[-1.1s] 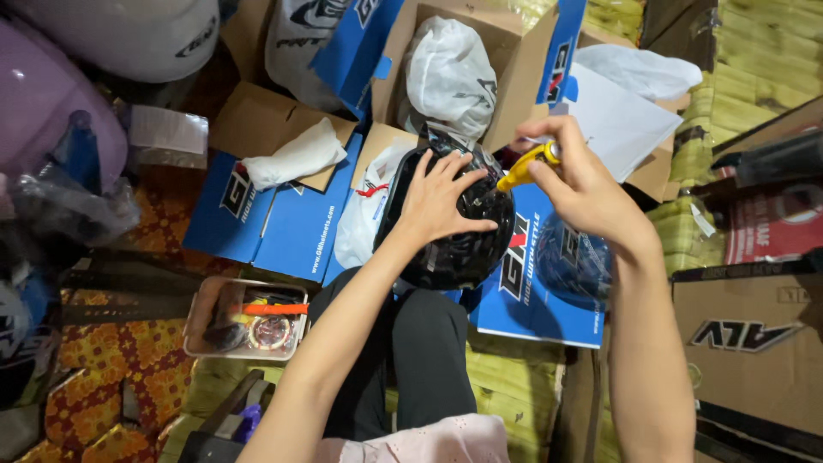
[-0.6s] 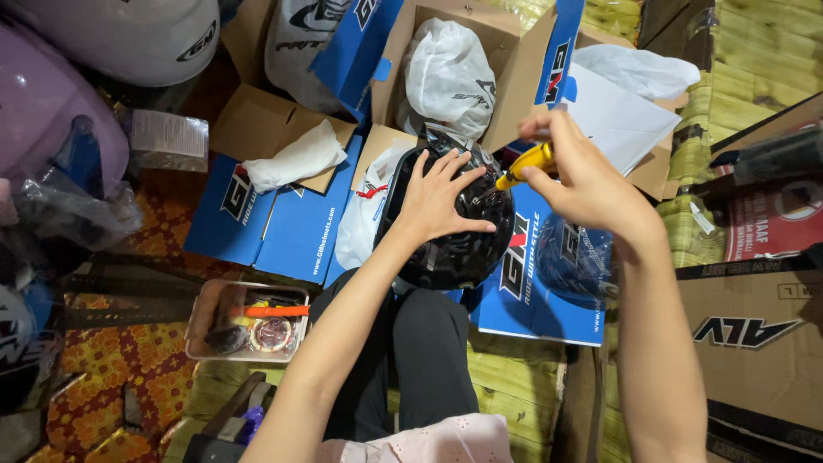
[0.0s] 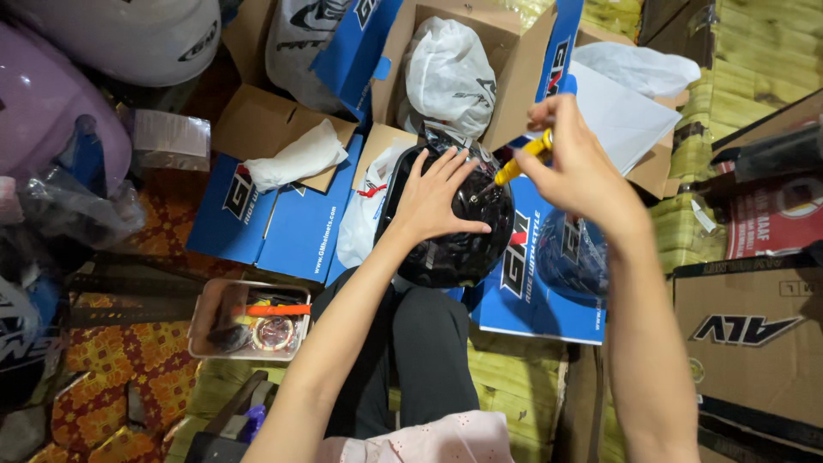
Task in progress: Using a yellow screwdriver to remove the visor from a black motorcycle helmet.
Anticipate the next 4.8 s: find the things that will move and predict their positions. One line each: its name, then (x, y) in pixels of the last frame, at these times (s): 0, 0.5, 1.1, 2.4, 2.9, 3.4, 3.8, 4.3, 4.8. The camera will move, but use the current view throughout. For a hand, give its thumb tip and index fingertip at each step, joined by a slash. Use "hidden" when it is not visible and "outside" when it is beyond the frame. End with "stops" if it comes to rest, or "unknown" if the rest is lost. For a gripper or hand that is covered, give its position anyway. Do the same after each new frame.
right hand: (521, 166)/(538, 131) (503, 137)/(545, 150) (507, 138)/(541, 150) (521, 138)/(531, 130) (501, 143)/(554, 150) (499, 164)/(532, 137) (511, 168)/(495, 136) (521, 175)/(508, 135) (493, 164)/(535, 150)

